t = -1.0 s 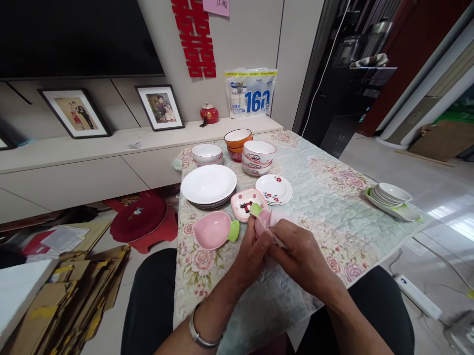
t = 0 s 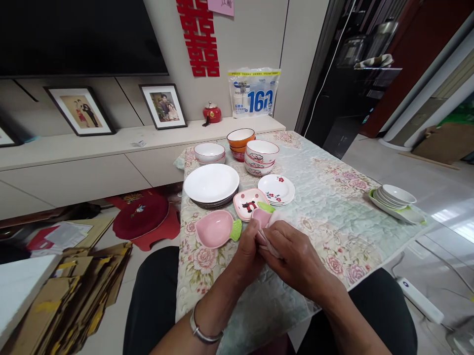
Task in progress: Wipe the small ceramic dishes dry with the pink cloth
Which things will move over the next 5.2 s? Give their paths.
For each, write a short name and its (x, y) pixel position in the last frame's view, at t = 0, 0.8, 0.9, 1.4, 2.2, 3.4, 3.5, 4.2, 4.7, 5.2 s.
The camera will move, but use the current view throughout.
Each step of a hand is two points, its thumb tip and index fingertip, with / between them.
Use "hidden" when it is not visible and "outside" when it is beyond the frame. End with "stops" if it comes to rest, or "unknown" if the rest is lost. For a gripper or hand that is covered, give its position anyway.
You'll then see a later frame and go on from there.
pink radish-shaped dish with green leaf handle: (261, 225) (255, 218) (254, 218) (257, 223) (269, 227) (263, 234) (264, 235) (268, 240) stops
pink cloth: (267, 240) (263, 239) (259, 240) (266, 243) (270, 243) (279, 251) (280, 244) (272, 223) (281, 246) (283, 252)
left hand: (253, 217)/(271, 224) (247, 215)/(267, 217) (246, 215)/(264, 220) (242, 209)/(274, 211) (256, 218)/(278, 219) (254, 217)/(270, 217) unknown
right hand: (264, 246)/(262, 250) (263, 242)/(256, 241) (264, 243)/(255, 240) (257, 252)/(260, 248) (264, 249)/(269, 246) (272, 232)/(262, 231) (272, 226)/(266, 210) (272, 234)/(267, 210) (278, 251)/(267, 254) (273, 244)/(273, 252)

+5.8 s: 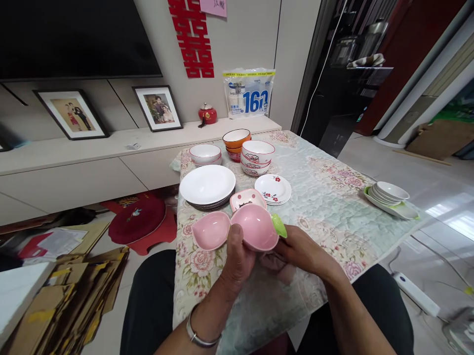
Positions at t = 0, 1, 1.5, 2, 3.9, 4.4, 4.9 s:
pink radish-shaped dish with green leaf handle: (256, 228) (269, 235) (318, 212) (365, 207) (369, 209) stops
pink radish-shaped dish with green leaf handle: (212, 231) (212, 231) (212, 231) (212, 231) (212, 231) (211, 234) (230, 215)
pink cloth: (278, 265) (289, 270) stops
left hand: (236, 221)/(247, 211) (258, 223)/(266, 220) (274, 228)/(276, 227) (283, 237)/(280, 233) (281, 240)/(281, 235) (286, 262)/(290, 230) (282, 244)/(284, 242)
right hand: (272, 238)/(267, 243) (274, 228)/(287, 237) (325, 206)/(330, 221) (378, 210)/(381, 221) unknown

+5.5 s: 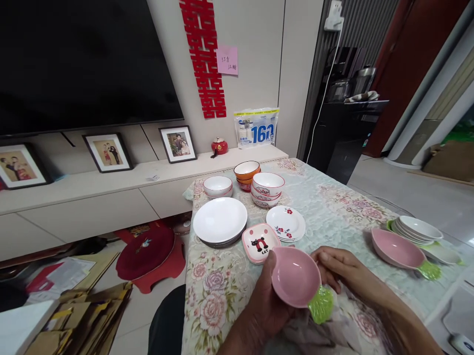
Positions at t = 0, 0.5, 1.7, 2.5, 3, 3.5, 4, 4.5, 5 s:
pink cloth: (342, 314) (324, 331) (312, 269) (310, 265) (308, 267) (305, 255) (312, 294) (316, 286) (302, 261)
left hand: (274, 250)/(296, 255) (276, 248)/(299, 248) (297, 262)/(306, 252) (300, 258)/(308, 254) (295, 259)/(308, 257) (288, 256)/(295, 248) (296, 260)/(300, 252) (300, 261)/(309, 259) (295, 266)/(298, 254)
right hand: (314, 255)/(315, 273) (322, 308)/(317, 308) (302, 286)/(294, 289) (304, 287)/(300, 298) (301, 292)/(295, 298) (294, 270)/(288, 270) (297, 273)/(290, 268) (302, 285)/(299, 290) (304, 279)/(293, 276)

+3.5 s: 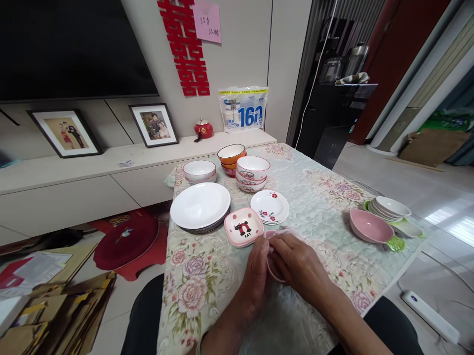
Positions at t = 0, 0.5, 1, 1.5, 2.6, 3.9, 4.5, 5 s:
pink radish-shaped dish with green leaf handle: (274, 257) (273, 255) (282, 263) (277, 258) (285, 274) (281, 262) (284, 266) (283, 262)
pink cloth: (285, 238) (289, 274) (294, 266) (282, 244) (283, 236) (295, 247) (298, 247) (301, 241)
left hand: (268, 240)/(276, 231) (275, 243)/(280, 235) (279, 243)/(289, 241) (274, 248)/(278, 237) (280, 246)/(286, 248) (288, 259)/(277, 233) (283, 250)/(285, 233) (276, 250)/(277, 231)
right hand: (275, 252)/(269, 253) (275, 255)/(270, 250) (281, 266)/(278, 271) (284, 260)/(273, 258) (288, 249)/(276, 237) (289, 240)/(284, 237) (295, 240)/(287, 230) (295, 234)/(293, 225)

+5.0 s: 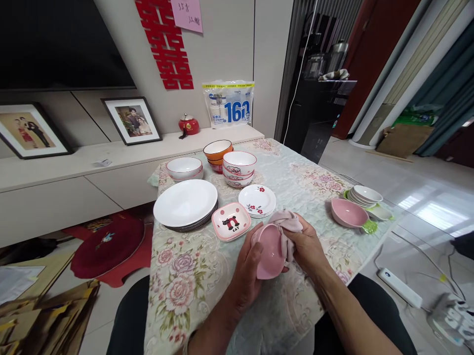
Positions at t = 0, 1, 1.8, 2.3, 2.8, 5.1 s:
pink radish-shaped dish with green leaf handle: (269, 251) (271, 257) (275, 261) (274, 259) (275, 261) hidden
left hand: (262, 240)/(264, 223) (262, 236)/(275, 233) (262, 236)/(277, 237) stops
right hand: (281, 225)/(279, 216) (272, 234)/(272, 223) (280, 227)/(281, 227) (279, 227)/(280, 225) (279, 227)/(278, 223) (279, 223)/(275, 224)

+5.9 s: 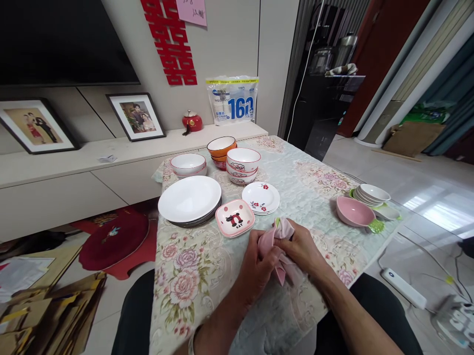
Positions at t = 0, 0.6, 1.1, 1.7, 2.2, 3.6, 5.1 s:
pink radish-shaped dish with green leaf handle: (272, 252) (272, 248) (269, 246) (267, 245) (264, 247) (268, 246) (268, 245)
pink cloth: (286, 248) (295, 237) (274, 234) (287, 280) (286, 277) (281, 236) (284, 242)
left hand: (279, 245)/(275, 241) (262, 232)/(266, 230) unknown
right hand: (273, 239)/(275, 234) (292, 216)/(290, 220) (277, 235)/(271, 231) (269, 251)/(270, 251) (270, 250)/(264, 258) (278, 236)/(279, 232) (274, 233)/(281, 234)

